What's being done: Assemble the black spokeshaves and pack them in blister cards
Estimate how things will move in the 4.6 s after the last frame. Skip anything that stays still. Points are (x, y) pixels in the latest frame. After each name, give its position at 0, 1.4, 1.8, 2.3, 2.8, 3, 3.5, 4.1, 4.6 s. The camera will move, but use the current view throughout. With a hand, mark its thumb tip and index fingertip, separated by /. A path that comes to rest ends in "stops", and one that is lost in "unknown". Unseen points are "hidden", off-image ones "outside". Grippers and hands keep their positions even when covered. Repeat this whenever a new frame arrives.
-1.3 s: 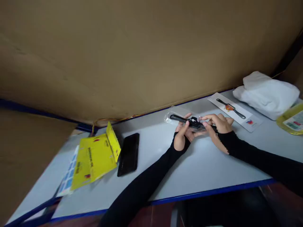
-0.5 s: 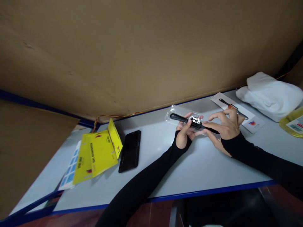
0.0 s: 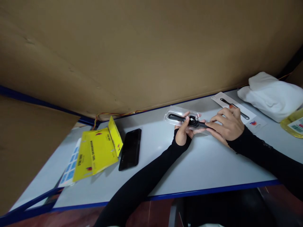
black spokeshave: (193, 122) (201, 127) (202, 122) (201, 124) (201, 126) (202, 127) (206, 120) (208, 144) (204, 137)
clear plastic blister tray: (192, 123) (199, 129) (200, 127) (199, 127) (198, 128) (199, 129) (202, 129) (208, 149) (205, 138)
left hand: (189, 116)/(188, 112) (200, 125)/(199, 111) (197, 125)/(202, 113) (199, 122)/(202, 115) (198, 121)/(200, 116) (199, 123)/(201, 113) (197, 128)/(197, 116) (214, 161)/(223, 138) (211, 134)/(211, 129)
right hand: (208, 125)/(206, 123) (204, 126)/(205, 124) (208, 127)/(206, 133) (205, 132)/(201, 130) (206, 131)/(204, 123) (206, 130)/(205, 124) (210, 125)/(211, 120) (203, 138)/(215, 124) (210, 114)/(212, 109)

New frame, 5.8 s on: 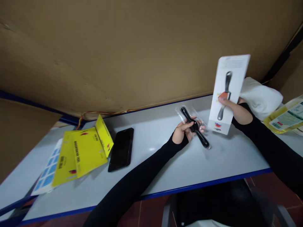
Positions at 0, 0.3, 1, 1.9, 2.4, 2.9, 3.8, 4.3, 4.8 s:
black spokeshave: (195, 127) (192, 124) (178, 115) (171, 113) (171, 113) (171, 115) (171, 115) (170, 115) (173, 116)
clear plastic blister tray: (195, 126) (193, 126) (179, 113) (171, 112) (171, 112) (171, 113) (171, 114) (170, 114) (173, 114)
yellow and white backing card: (227, 96) (250, 119) hidden (217, 129) (219, 132) (218, 136) (223, 137) (221, 137) (215, 136)
left hand: (194, 123)/(195, 117) (191, 120)/(192, 115) (176, 111)/(177, 105) (172, 108)/(166, 108) (175, 108)/(167, 107) (177, 109)/(168, 109) (176, 109)/(167, 110) (174, 109)/(166, 111) (180, 111)/(171, 111)
right hand: (217, 98)/(219, 100) (236, 114)/(228, 115) unknown

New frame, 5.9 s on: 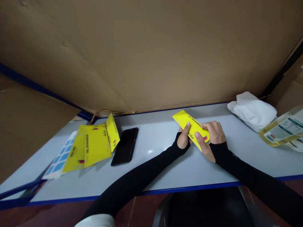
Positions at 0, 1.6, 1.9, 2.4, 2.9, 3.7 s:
yellow and white backing card: (192, 127) (203, 121) (200, 121) (205, 119) (181, 130) (173, 134)
yellow and white backing card: (113, 131) hidden (133, 110) (171, 122) (159, 124) (159, 124)
right hand: (199, 134)/(201, 131) (200, 135)/(206, 122) (201, 137)/(206, 122) (205, 133)/(211, 119) (193, 156)/(194, 133) (198, 150)/(194, 151)

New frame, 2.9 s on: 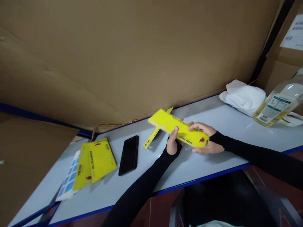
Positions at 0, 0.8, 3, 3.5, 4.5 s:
black spokeshave: hidden hidden (156, 133) (166, 133) (199, 126)
clear plastic blister tray: hidden hidden (165, 129) (172, 132) (183, 135)
yellow and white backing card: (179, 129) (172, 134) (227, 100) (210, 110) (210, 110)
left hand: (178, 128)/(184, 122) (164, 124)/(171, 123) (156, 121)/(163, 118) (170, 118)/(173, 122) (172, 121)/(172, 130)
right hand: (192, 150)/(190, 128) (195, 143)/(192, 145) (238, 98)/(248, 101) (185, 124)/(189, 125) (192, 128)/(198, 122)

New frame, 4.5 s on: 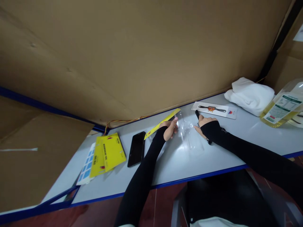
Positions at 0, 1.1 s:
black spokeshave: (203, 125) (210, 133)
yellow and white backing card: (162, 124) (184, 130)
left hand: (176, 119)/(176, 128) (172, 120)/(177, 114)
right hand: (196, 126)/(202, 120) (188, 111)/(187, 116)

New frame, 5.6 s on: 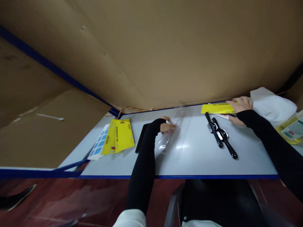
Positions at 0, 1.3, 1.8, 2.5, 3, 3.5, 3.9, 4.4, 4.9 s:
clear plastic blister tray: hidden (179, 127) (145, 119) (214, 103) (218, 105) stops
yellow and white backing card: (224, 116) (217, 108) (167, 110) (172, 109) (172, 109) (172, 109) (172, 109) (172, 109) hidden
yellow and white backing card: (221, 108) (214, 105) (162, 109) (170, 113) stops
clear plastic blister tray: hidden (179, 126) (145, 117) (214, 102) (218, 104) stops
yellow carded spokeshave blister pack: (125, 134) (125, 134) (125, 134) (125, 134) (125, 134) (125, 134) (127, 131) (200, 124) (196, 111)
right hand: (229, 117)/(229, 104) (223, 105)/(225, 105) (173, 108)/(174, 103) (222, 107)/(219, 102) (224, 103)/(226, 98) (224, 103)/(226, 102) (220, 110)/(220, 110) (206, 115)/(208, 114) (210, 116)/(214, 114)

